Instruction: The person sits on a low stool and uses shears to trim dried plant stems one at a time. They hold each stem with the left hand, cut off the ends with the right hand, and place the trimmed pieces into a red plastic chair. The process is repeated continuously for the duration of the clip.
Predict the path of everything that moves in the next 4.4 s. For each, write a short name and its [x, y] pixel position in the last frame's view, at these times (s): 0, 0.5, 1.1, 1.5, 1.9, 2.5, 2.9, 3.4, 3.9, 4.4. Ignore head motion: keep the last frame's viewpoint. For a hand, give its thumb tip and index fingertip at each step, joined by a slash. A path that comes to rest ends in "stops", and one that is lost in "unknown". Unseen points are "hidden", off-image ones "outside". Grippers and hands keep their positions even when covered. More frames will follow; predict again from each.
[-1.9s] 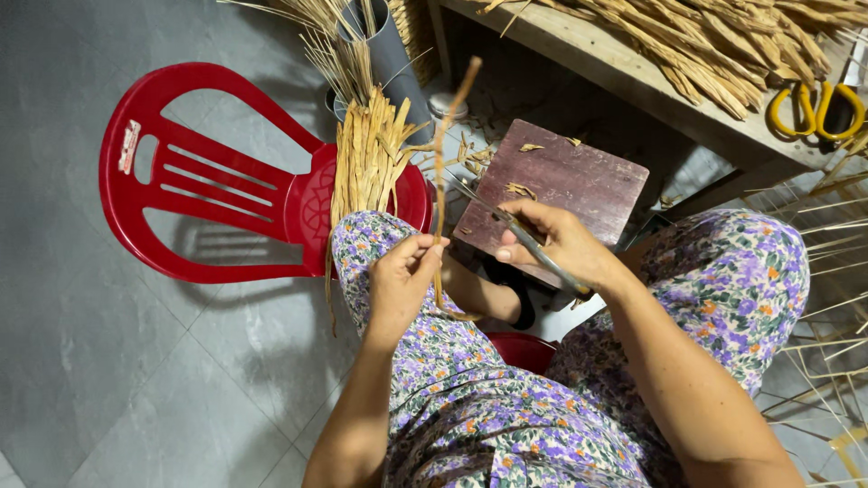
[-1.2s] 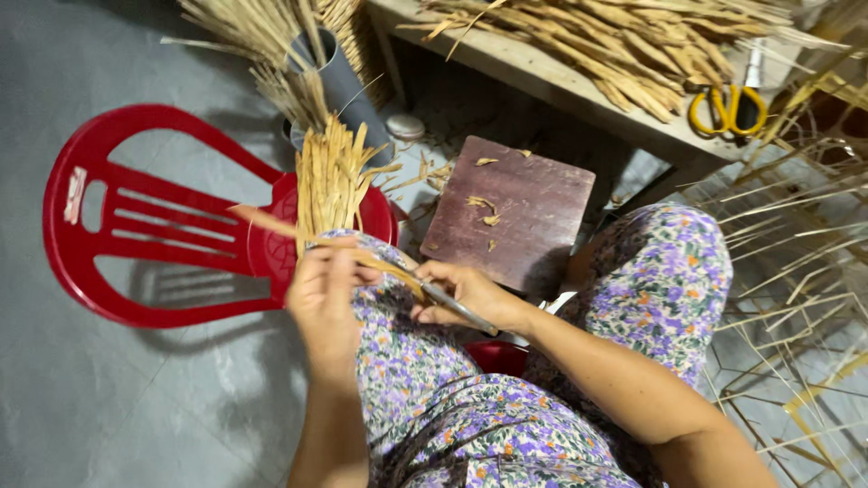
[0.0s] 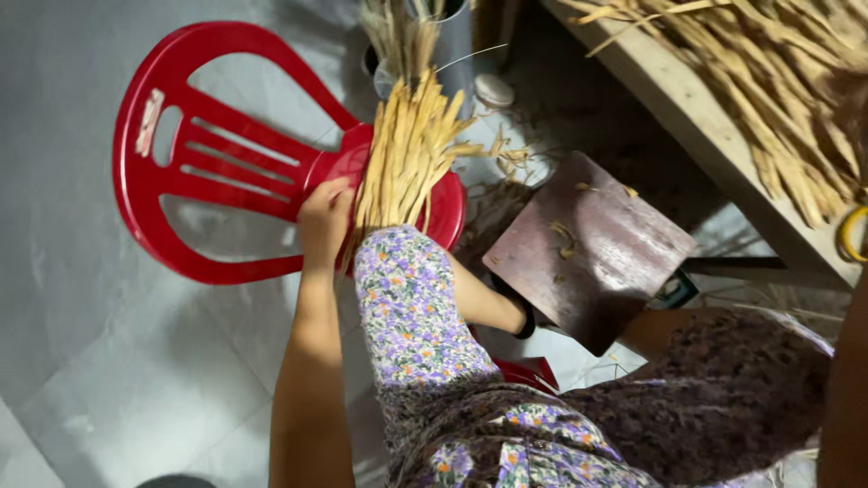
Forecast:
large metal shears: hidden [626, 266] [693, 218] [682, 252] [661, 258] [638, 291] [626, 284] [637, 284] [844, 273] [735, 274]
dried plant stem: hidden hidden [502, 321] [548, 377] [541, 363] [532, 371] [557, 386] [561, 382] [595, 325] [458, 264]
left hand: [350, 186]/[346, 175] [363, 172]/[357, 168] [478, 330]/[481, 324] [548, 296]/[562, 267] [597, 262]/[595, 247] [596, 262]/[596, 247] [608, 260]/[606, 250] [616, 260]/[615, 245] [560, 338]/[579, 339] [455, 226]/[467, 203]
right hand: [764, 143]/[773, 90] [612, 305]/[612, 264] [636, 255]/[637, 202] [626, 295]/[631, 236] [629, 301]/[638, 247] [601, 340]/[637, 272] [590, 331]/[627, 274] [594, 315]/[619, 271] [769, 282]/[787, 261] [693, 284]/[756, 255]

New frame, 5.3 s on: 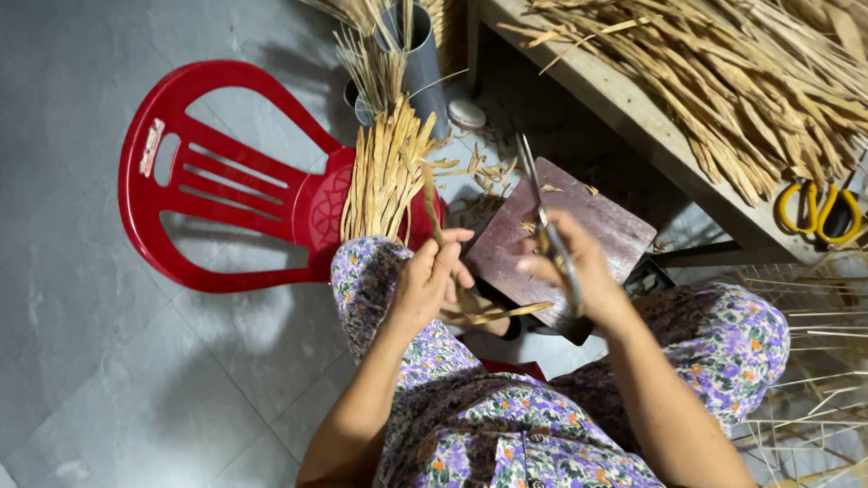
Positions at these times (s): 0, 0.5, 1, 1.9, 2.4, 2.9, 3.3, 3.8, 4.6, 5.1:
large metal shears: [547, 228] [535, 241] [802, 41] [614, 207] [617, 202] [671, 169] [664, 164] [599, 229] [623, 196] [841, 247]
dried plant stem: [454, 287] [382, 210] hidden hidden hidden hidden hidden hidden hidden hidden
dried plant stem: hidden hidden hidden hidden [380, 162] [476, 241] [535, 218] [513, 204] [502, 237] [522, 216]
left hand: [454, 246]/[469, 235] [364, 197]/[391, 183] [377, 198]/[374, 184] [366, 182]/[356, 180] [377, 174]/[377, 162] [463, 245]/[476, 223] [559, 217]/[554, 198] [529, 200]/[528, 188] [546, 236]/[537, 226] [422, 189]/[444, 180]
right hand: [517, 266]/[527, 224] [529, 262]/[531, 229] [818, 21]/[857, 2] [592, 225]/[594, 202] [588, 220]/[597, 190] [603, 202]/[627, 153] [604, 214]/[626, 155] [587, 283]/[593, 218] [571, 220]/[593, 183] [781, 254]/[836, 216]

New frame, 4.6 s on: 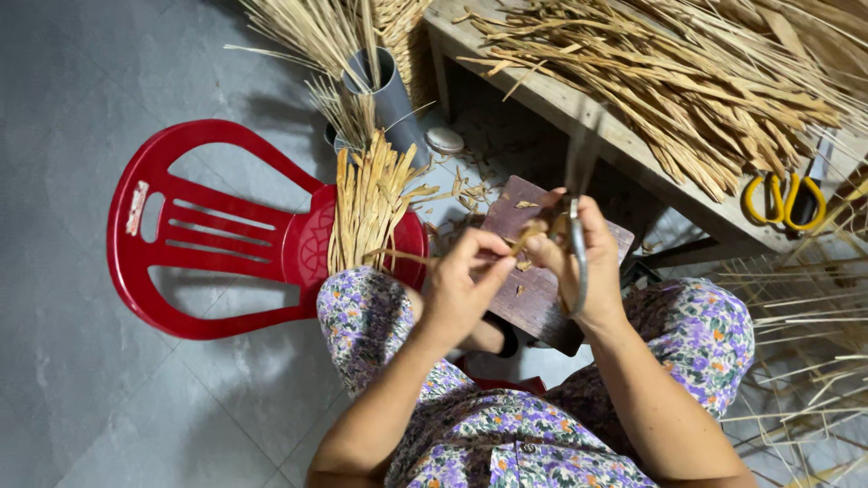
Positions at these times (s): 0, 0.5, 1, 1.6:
large metal shears: [575, 210] [768, 242] [779, 264] [540, 287]
dried plant stem: [468, 260] [484, 239] [470, 231] [407, 269]
left hand: [510, 255]/[500, 247] [393, 221]/[414, 210] [314, 185]/[326, 160] [414, 266]/[438, 261]
right hand: [529, 238]/[547, 200] [718, 254]/[761, 213] [729, 270]/[757, 227] [530, 319]/[520, 270]

